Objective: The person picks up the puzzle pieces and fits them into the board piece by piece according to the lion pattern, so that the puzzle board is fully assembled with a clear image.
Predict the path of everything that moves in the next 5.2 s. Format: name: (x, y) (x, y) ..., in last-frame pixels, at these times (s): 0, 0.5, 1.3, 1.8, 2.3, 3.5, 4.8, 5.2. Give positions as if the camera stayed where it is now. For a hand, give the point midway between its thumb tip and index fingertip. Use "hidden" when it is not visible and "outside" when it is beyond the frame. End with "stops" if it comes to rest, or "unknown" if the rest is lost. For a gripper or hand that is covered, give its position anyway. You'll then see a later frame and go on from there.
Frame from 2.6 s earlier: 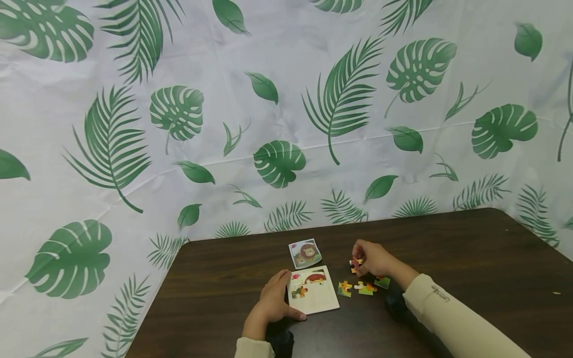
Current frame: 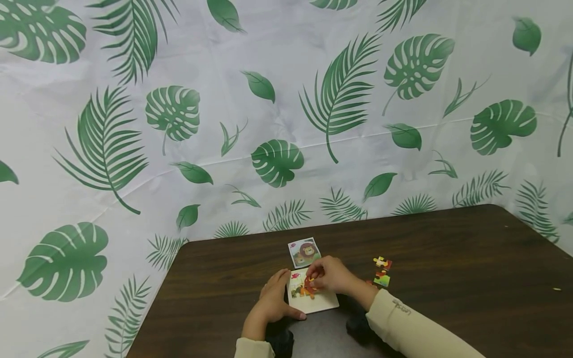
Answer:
right hand: (312, 281) (313, 281) (314, 281) (314, 281) (316, 282) (338, 265) (385, 258) (386, 261)

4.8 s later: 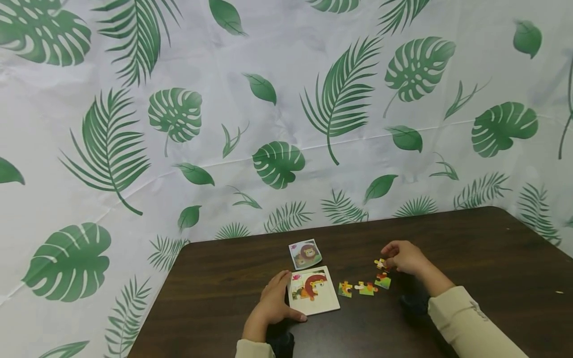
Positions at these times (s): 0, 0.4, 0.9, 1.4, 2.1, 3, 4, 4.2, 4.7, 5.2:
yellow and red lion face puzzle piece: (382, 264) (382, 264) (382, 264) (382, 264) (382, 260) (371, 255) (344, 261) (341, 265) (332, 271) (325, 277)
right hand: (386, 260) (386, 263) (385, 264) (385, 264) (384, 260) (376, 252) (349, 258) (346, 261) (335, 267) (327, 274)

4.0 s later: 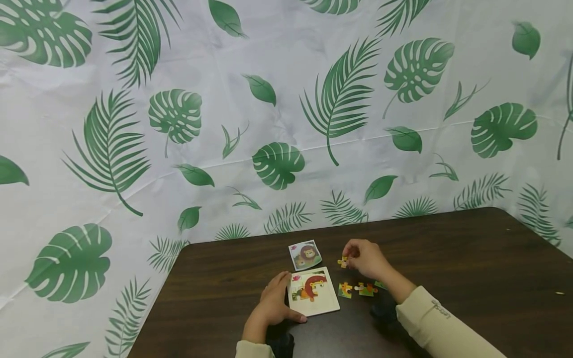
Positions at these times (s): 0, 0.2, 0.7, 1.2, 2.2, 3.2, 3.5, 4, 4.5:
yellow and red lion face puzzle piece: (344, 262) (341, 265) (332, 271) (324, 277) (320, 284) stops
right hand: (349, 259) (345, 262) (335, 267) (327, 275) (322, 282) stops

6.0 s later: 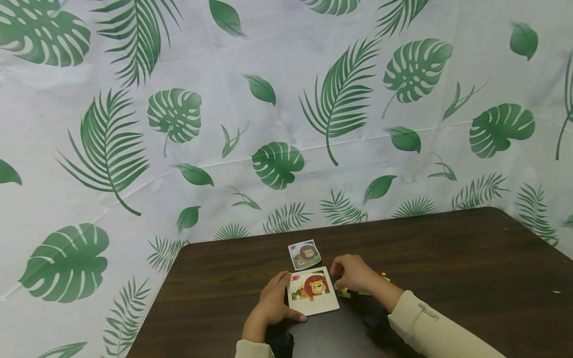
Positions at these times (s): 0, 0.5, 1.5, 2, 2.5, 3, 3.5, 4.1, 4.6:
orange and green lion cub puzzle piece: (345, 290) (344, 288) (343, 289) (342, 288) (343, 282) (340, 281) (338, 277) (328, 282) (319, 287)
right hand: (336, 281) (346, 290) (346, 291) (345, 290) (343, 283) (342, 278) (337, 273) (328, 276) (319, 282)

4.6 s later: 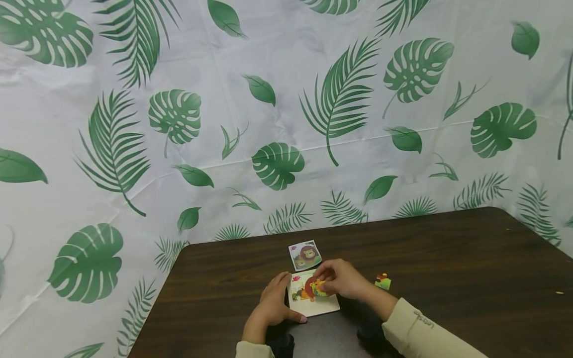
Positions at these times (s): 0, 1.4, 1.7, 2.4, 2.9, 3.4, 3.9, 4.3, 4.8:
orange and green lion cub puzzle piece: (320, 287) (300, 301) stops
right hand: (320, 283) (304, 299) (303, 300) (304, 300) (304, 303) stops

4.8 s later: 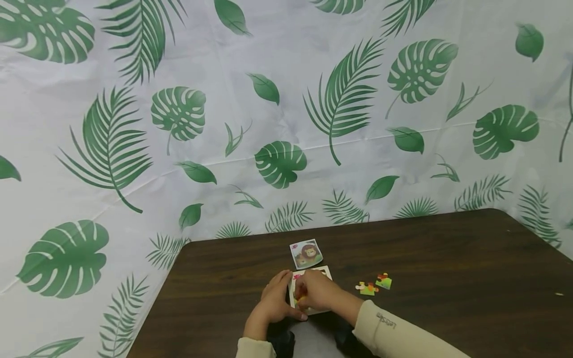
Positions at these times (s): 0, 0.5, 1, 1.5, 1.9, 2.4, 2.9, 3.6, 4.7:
right hand: (301, 302) (302, 304) (307, 297) (306, 299) (306, 287) (343, 277) (361, 284) (367, 288) (360, 287)

